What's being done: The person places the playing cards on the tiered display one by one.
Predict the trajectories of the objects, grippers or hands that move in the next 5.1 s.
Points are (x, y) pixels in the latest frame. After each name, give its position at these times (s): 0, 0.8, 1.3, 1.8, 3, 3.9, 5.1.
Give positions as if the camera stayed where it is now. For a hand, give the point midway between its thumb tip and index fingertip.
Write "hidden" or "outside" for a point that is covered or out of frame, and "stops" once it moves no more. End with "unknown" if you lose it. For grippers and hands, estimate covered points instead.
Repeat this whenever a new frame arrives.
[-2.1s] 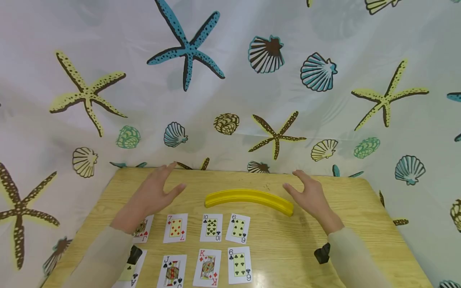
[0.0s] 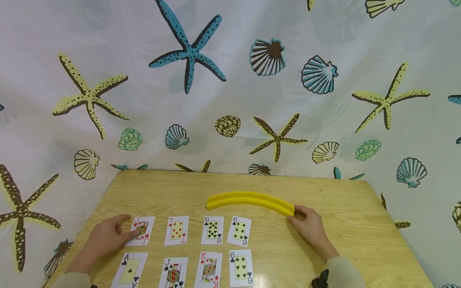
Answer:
jack of hearts card: (141, 230) (140, 230) (139, 229) (139, 228) (167, 204) (211, 199) (252, 194)
left hand: (134, 215) (136, 216) (135, 215) (133, 213) (156, 193) (197, 187) (235, 185)

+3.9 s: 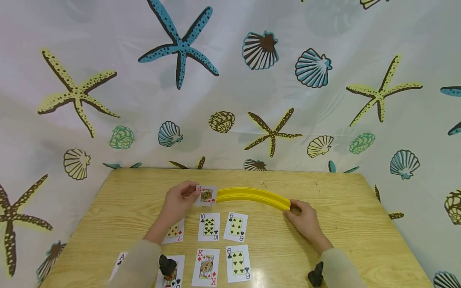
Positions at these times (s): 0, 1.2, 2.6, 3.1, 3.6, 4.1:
jack of hearts card: (206, 196) (248, 191) (286, 192) (286, 191) (282, 192) (282, 192)
left hand: (192, 184) (230, 181) (265, 180) (266, 180) (262, 181) (262, 180)

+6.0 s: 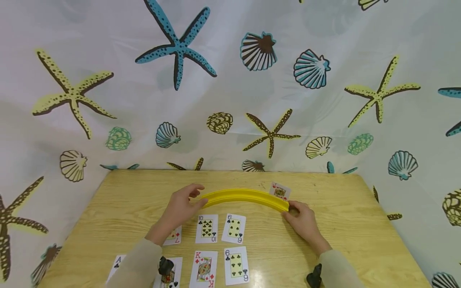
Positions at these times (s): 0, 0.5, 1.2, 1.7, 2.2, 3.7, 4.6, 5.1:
seven of diamonds card: (172, 232) (172, 232) (172, 232) (172, 232) (171, 229) (172, 226) (189, 209) (214, 204)
left hand: (197, 189) (177, 196) (165, 207) (165, 215) (165, 216) (161, 206) (177, 195) (198, 192)

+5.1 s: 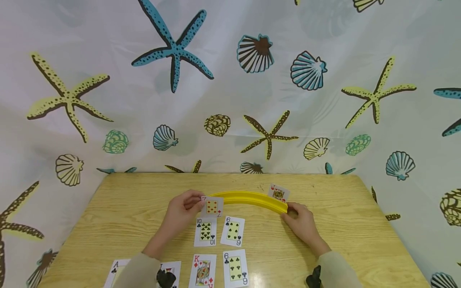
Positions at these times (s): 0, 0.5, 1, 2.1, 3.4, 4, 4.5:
seven of diamonds card: (212, 206) (231, 206) (248, 206) (270, 203) (275, 201) stops
left hand: (196, 194) (214, 193) (229, 193) (250, 190) (254, 189) stops

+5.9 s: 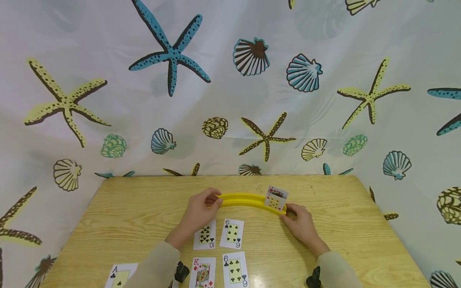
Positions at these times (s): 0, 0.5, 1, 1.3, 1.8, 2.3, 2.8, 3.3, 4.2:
ten of clubs card: (205, 234) (205, 234) (205, 234) (205, 234) (205, 234) (204, 234) (204, 234) (203, 232) (207, 225)
left hand: (212, 192) (192, 203) (190, 216) (191, 220) (191, 222) (190, 222) (190, 222) (190, 221) (193, 209)

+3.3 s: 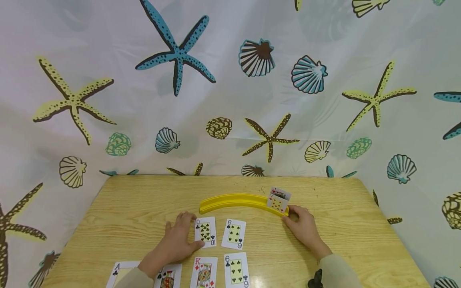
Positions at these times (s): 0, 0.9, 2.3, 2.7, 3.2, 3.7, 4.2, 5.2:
ten of clubs card: (205, 231) (210, 224) (236, 202) (242, 198) (247, 194) (252, 190) stops
left hand: (192, 221) (195, 209) (220, 193) (226, 190) (230, 185) (235, 182) stops

